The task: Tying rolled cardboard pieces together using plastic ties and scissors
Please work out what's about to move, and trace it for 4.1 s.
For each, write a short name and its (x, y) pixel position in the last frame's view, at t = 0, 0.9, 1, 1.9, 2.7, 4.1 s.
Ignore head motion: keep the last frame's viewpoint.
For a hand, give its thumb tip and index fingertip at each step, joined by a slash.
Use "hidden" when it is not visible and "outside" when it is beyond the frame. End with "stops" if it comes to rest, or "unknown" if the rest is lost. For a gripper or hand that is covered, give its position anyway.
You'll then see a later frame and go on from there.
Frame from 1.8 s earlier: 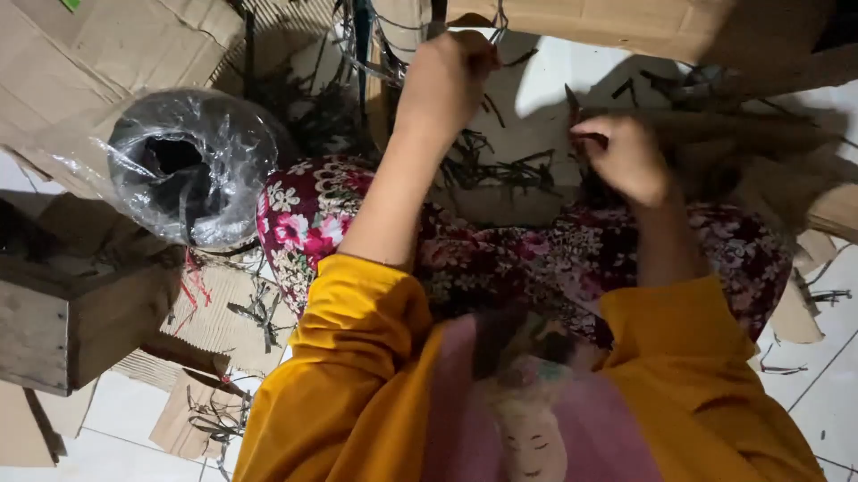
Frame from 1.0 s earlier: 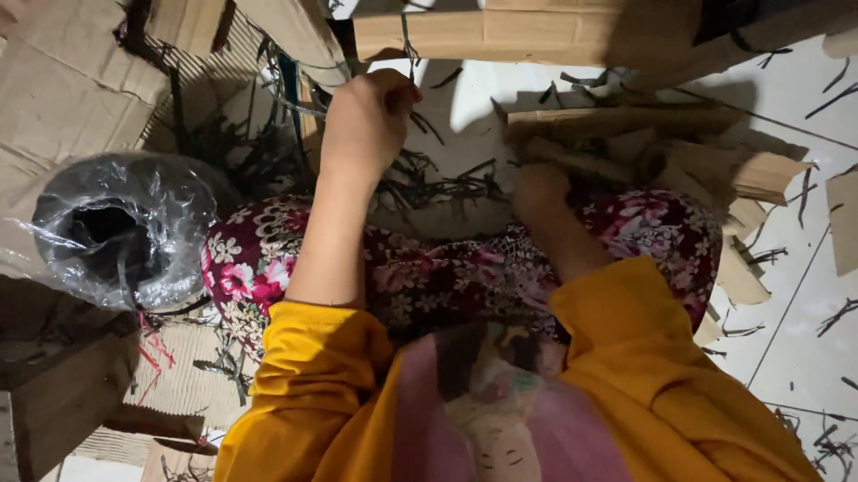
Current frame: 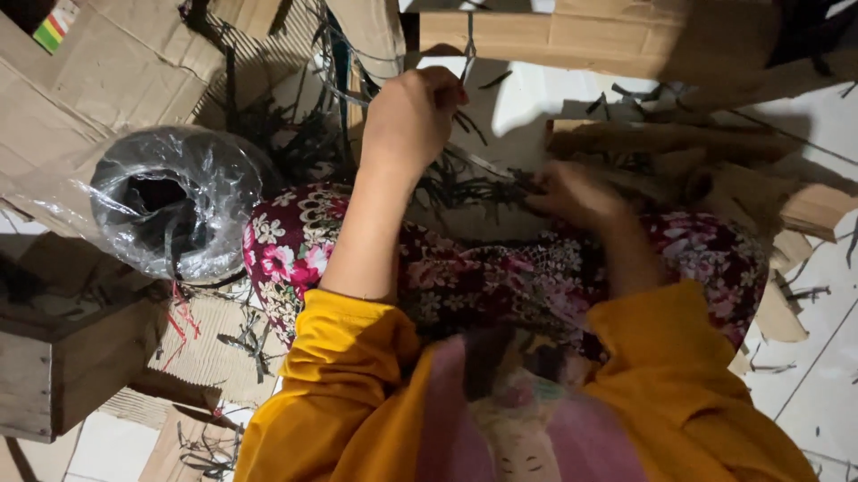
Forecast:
black-handled scissors: (516, 179) (520, 151) (519, 153) (518, 150) (491, 213) hidden
left hand: (442, 93)/(463, 102) (444, 103)/(451, 112) (439, 110)/(452, 110) (446, 115)/(440, 105) (422, 147)/(428, 149) (541, 134)/(539, 143)
right hand: (528, 200)/(539, 205) (546, 191)/(546, 202) (550, 182)/(547, 203) (550, 172)/(532, 205) (511, 233)/(512, 213) (607, 110)/(625, 96)

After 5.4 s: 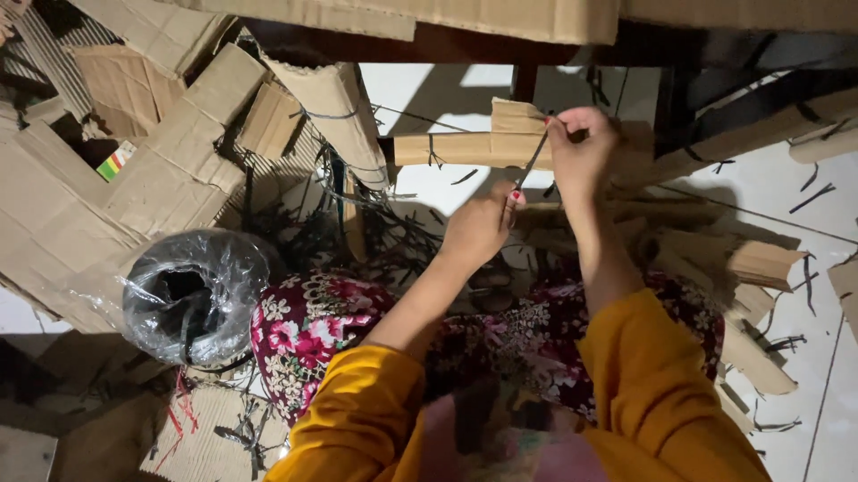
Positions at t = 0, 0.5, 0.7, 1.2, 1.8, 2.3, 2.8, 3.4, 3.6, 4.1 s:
black plastic tie: (532, 159) (535, 153) (541, 153) (542, 151) (542, 154) (534, 182) (545, 147) (548, 152) (549, 163) (554, 162)
left hand: (512, 212)/(509, 201) (511, 211)/(505, 213) (506, 228)/(499, 220) (501, 211)/(491, 193) (500, 202)/(518, 207) (511, 216)/(509, 221) (511, 202)/(521, 211) (542, 155)/(546, 153) (546, 179)/(540, 160) (544, 162)/(539, 159)
right hand: (550, 124)/(559, 121) (522, 155)/(547, 126) (523, 170)/(544, 125) (520, 173)/(539, 140) (520, 173)/(538, 131) (532, 171)/(539, 143) (542, 166)/(540, 165) (542, 171)/(540, 175) (551, 166)/(545, 170) (550, 168)/(546, 177)

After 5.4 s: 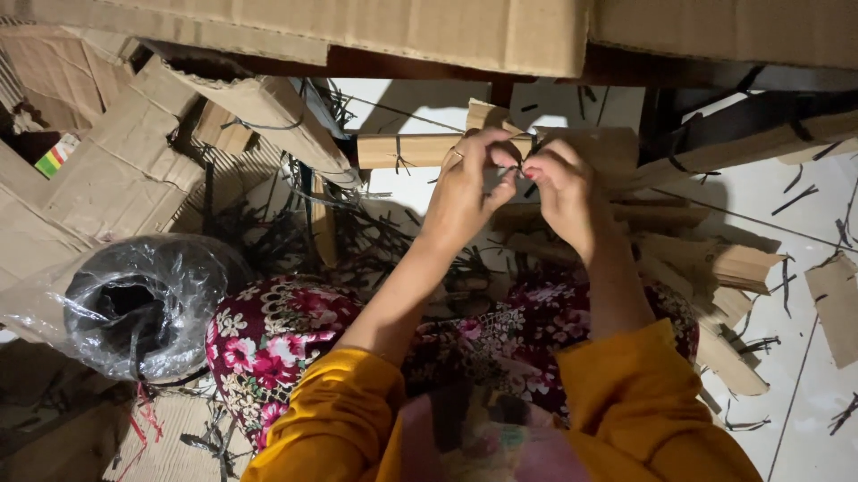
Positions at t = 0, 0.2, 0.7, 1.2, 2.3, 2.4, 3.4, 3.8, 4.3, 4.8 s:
black plastic tie: (521, 166) (527, 162) (528, 154) (524, 147) (538, 152) (533, 153) (535, 164) (536, 159) (534, 155) (537, 146)
left hand: (514, 179)/(506, 141) (519, 180)/(518, 163) (511, 168)/(501, 170) (506, 186)/(508, 182) (540, 144)/(528, 140) (540, 140)/(527, 138) (534, 166)/(529, 165) (529, 152)/(525, 155) (535, 158)/(516, 162) (533, 158)/(522, 163)
right hand: (527, 165)/(523, 175) (535, 166)/(528, 173) (548, 157)/(540, 159) (543, 124)/(536, 124) (544, 163)/(545, 168) (542, 167)/(543, 175) (542, 172)/(545, 182) (546, 176)/(544, 184) (548, 157)/(534, 167) (538, 146)/(544, 144)

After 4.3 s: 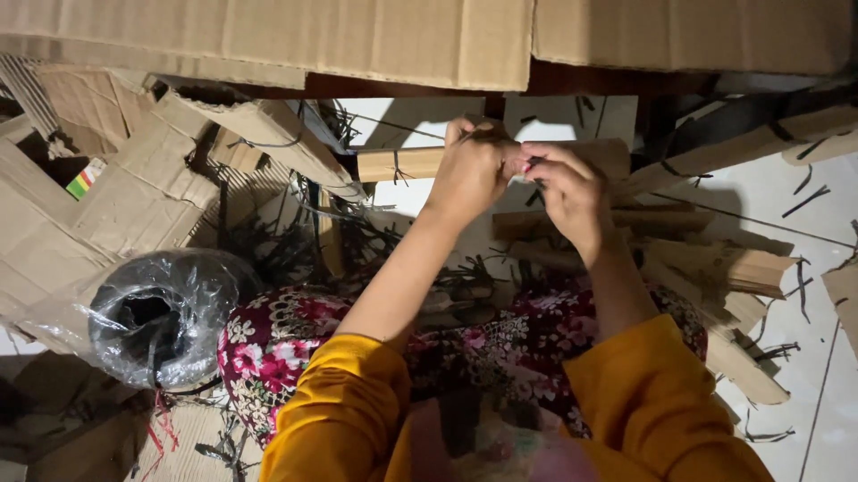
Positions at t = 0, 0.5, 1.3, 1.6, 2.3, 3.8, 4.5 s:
left hand: (528, 167)/(510, 171) (524, 166)/(514, 172) (512, 175)/(509, 103) (511, 163)/(509, 136) (524, 162)/(514, 158) (513, 200)/(512, 197) (508, 198)/(510, 208)
right hand: (538, 165)/(524, 175) (530, 155)/(535, 153) (530, 164)/(520, 163) (527, 159)/(522, 166) (529, 164)/(523, 157) (545, 269)/(547, 273) (476, 288)/(487, 268)

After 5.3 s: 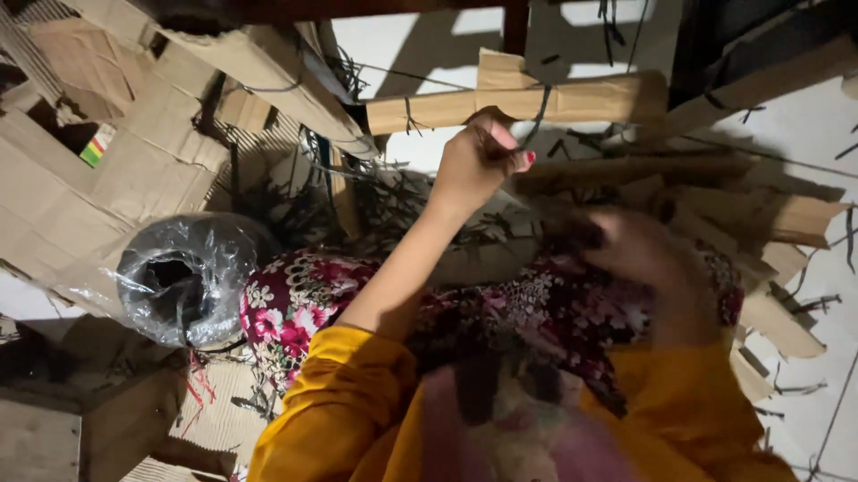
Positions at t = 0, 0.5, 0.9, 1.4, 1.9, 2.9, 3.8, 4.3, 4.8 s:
black-handled scissors: (552, 218) (594, 235) (611, 206) (549, 205) (562, 210) hidden hidden hidden hidden
shiny black plastic strip: hidden hidden hidden hidden hidden hidden (415, 174) (445, 185) (434, 197)
left hand: (532, 156)/(512, 148) (534, 159)/(528, 83) (548, 110)/(546, 109) (520, 114)/(503, 119) (495, 132)/(494, 139) (503, 289)/(496, 293) (507, 295)/(501, 287) (523, 279)/(513, 273) (493, 305)/(493, 286)
right hand: (565, 261)/(574, 237) (614, 248)/(595, 269) (651, 234)/(619, 248) (586, 251)/(590, 227) (582, 237)/(570, 212) (452, 231)/(452, 218) (435, 193)/(437, 191) (455, 198)/(453, 190) (453, 177)/(445, 194)

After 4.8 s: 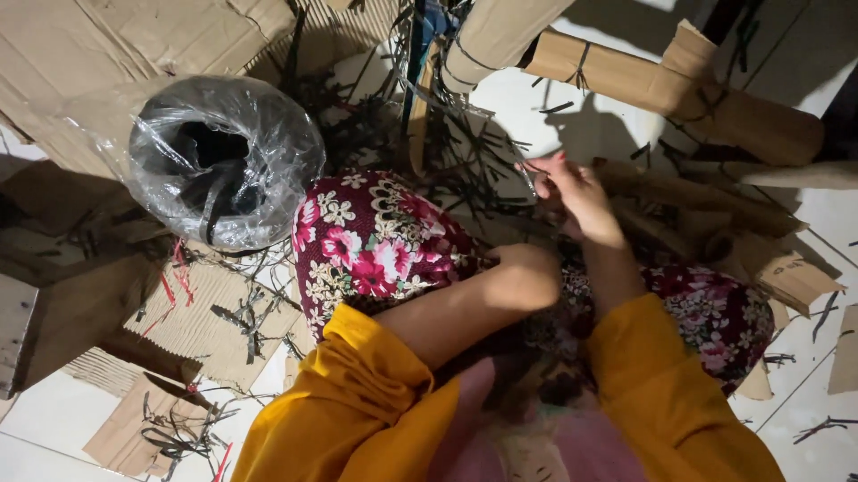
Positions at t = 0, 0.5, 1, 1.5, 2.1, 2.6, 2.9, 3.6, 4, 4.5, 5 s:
shiny black plastic strip: (520, 163) (521, 162) hidden hidden (437, 119) (495, 164) (498, 148) (475, 164) (570, 193) (607, 168) (567, 113)
left hand: (542, 292)/(539, 271) (546, 277)/(538, 270) (548, 250)/(532, 252) (550, 297)/(535, 278) (444, 269)/(418, 225) (579, 285)/(554, 271) (574, 287)/(556, 277) (570, 288)/(547, 285) (564, 276)/(548, 276) (597, 168)/(617, 169) (558, 121)/(581, 117)
right hand: (556, 150)/(529, 163) (585, 142)/(542, 154) (566, 158)/(549, 172) (475, 169)/(481, 156) (447, 142)/(438, 133) (498, 170)/(499, 157) (499, 154)/(498, 134) (487, 158)/(476, 161) (608, 186)/(585, 196) (626, 200)/(615, 199) (654, 233)/(648, 238)

